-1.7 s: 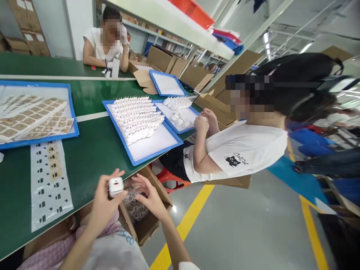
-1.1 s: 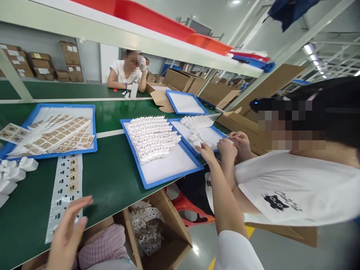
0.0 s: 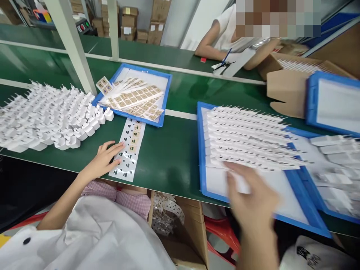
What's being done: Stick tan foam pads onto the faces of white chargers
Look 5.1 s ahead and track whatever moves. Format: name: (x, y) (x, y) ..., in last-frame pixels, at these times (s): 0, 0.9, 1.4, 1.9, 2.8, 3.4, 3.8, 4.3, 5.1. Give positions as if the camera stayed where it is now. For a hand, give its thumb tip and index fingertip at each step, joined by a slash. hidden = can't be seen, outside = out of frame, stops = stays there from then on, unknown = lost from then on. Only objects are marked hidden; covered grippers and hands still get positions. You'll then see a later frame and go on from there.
white charger: (73, 142) (73, 142) (73, 142) (80, 148) (98, 193) (114, 201) (96, 194) (92, 199) (99, 193)
white backing sheet with pads: (128, 149) (129, 152) (118, 155) (121, 151) stops
tan foam pad: hidden (133, 146) (131, 154) (135, 169) (110, 197) (143, 182) (114, 202) (111, 201) (106, 194)
left hand: (121, 158)/(126, 145) (133, 150)/(136, 144) (116, 153)/(123, 145) (80, 148)/(85, 146) (102, 217)/(116, 184) (120, 220)/(132, 186) (100, 224)/(113, 187) (94, 224)/(111, 190) (97, 197)/(111, 186)
right hand: (228, 171)/(221, 162) (136, 147)/(137, 151) (134, 158)/(135, 162) (137, 170)/(139, 177) (113, 201)/(113, 213) (139, 191)/(134, 203) (116, 209)/(114, 219) (112, 208)/(109, 217) (114, 199)/(112, 210)

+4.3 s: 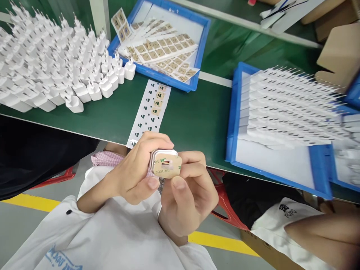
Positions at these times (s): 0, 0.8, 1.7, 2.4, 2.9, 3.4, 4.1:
white charger: (164, 160) (158, 156) (161, 159) (160, 159) (163, 158) (171, 163) (173, 160)
tan foam pad: (167, 166) (159, 157) (162, 161) (161, 161) (164, 159) (172, 163) hidden
left hand: (164, 190)/(178, 151) (159, 159)/(169, 148) (147, 190)/(170, 144) (152, 175)/(162, 145) (158, 157)/(165, 143) (167, 148)/(169, 143) (165, 144)/(174, 143)
right hand: (174, 173)/(168, 182) (164, 163)/(165, 175) (171, 144)/(176, 167) (158, 168)/(166, 169) (164, 168)/(168, 169) (173, 170)/(170, 176) unknown

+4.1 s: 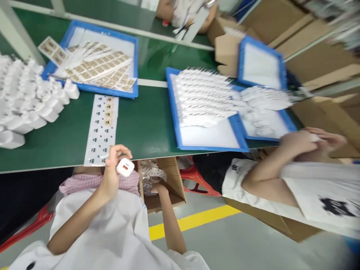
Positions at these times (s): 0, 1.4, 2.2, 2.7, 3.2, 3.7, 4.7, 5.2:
white charger: (11, 140) (11, 140) (11, 140) (11, 140) (11, 140) (11, 140) (42, 166) (63, 178)
white backing sheet with pads: (102, 130) (102, 130) (107, 139) (109, 139) (110, 137) (111, 138) (89, 130) (89, 130)
tan foam pad: hidden hidden (111, 124) (111, 129) (113, 124) (111, 128) (107, 145) (98, 179)
left hand: (105, 158)/(125, 151) (91, 144)/(92, 133) (107, 127)/(110, 123) (107, 128)/(112, 122) (107, 128)/(113, 121) (106, 129)/(111, 119) (48, 175)/(40, 152) (76, 196)/(100, 161)

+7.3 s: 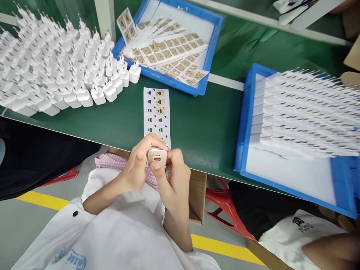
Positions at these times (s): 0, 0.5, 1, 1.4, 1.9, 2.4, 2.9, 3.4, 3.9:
white charger: (157, 157) (161, 162) (159, 163) (161, 164) (165, 166) (151, 158) (115, 141) (125, 152) (146, 161)
tan foam pad: (157, 158) (162, 162) (159, 164) (161, 165) (165, 166) (151, 158) (110, 141) (123, 153) (148, 162)
left hand: (141, 151)/(164, 152) (149, 182)/(167, 158) (142, 170)/(165, 158) (153, 163)/(166, 160) (161, 163)/(168, 164) (134, 146)/(161, 155) (101, 124)/(120, 138) (96, 136)/(136, 151) (122, 148)/(151, 164)
right hand: (153, 158)/(162, 169) (167, 146)/(174, 168) (159, 159)/(168, 172) (157, 171)/(167, 175) (163, 171)/(166, 179) (160, 167)/(158, 171) (143, 158)/(142, 165) (131, 160)/(121, 165) (155, 157)/(158, 165)

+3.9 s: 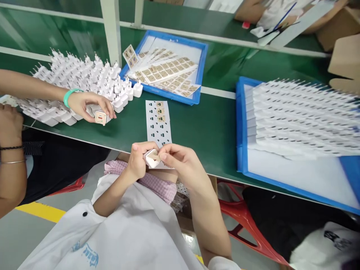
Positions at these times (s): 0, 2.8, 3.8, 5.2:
white backing sheet with pads: (159, 131) (166, 135) (159, 140) (150, 135)
tan foam pad: hidden hidden (160, 120) (162, 135)
left hand: (132, 143)/(156, 162) (157, 123)/(159, 116) (158, 124)/(160, 116) (109, 116)/(123, 112)
right hand: (158, 152)/(162, 161) (265, 134)/(251, 130) (161, 122)/(158, 118) (164, 137)/(164, 143)

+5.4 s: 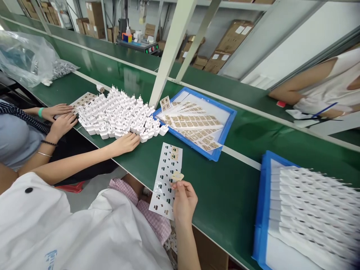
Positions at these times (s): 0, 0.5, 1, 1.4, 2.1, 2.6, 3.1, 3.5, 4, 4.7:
white charger: (135, 140) (163, 182) (169, 194) (167, 194) (166, 194) (166, 192) (164, 189) (164, 192) (170, 197) (184, 209)
tan foam pad: (177, 177) (193, 191) (173, 207) (170, 205) (169, 204) (168, 200) (166, 192) (165, 194) (170, 200) (180, 210)
left hand: (134, 140)/(141, 141) (165, 191)/(166, 175) (169, 208)/(182, 199) (166, 207)/(177, 201) (165, 205)/(177, 201) (168, 202)/(175, 198) (164, 185)/(173, 192) (153, 180)/(172, 195) (160, 203)/(177, 201) (172, 198)/(185, 212)
right hand: (179, 180)/(177, 184) (194, 195)/(188, 207) (178, 215)/(173, 225) (174, 214)/(170, 221) (172, 212)/(169, 222) (171, 207)/(170, 218) (168, 196)/(176, 209) (166, 194)/(169, 207) (174, 190)/(181, 213) (180, 218)/(184, 223)

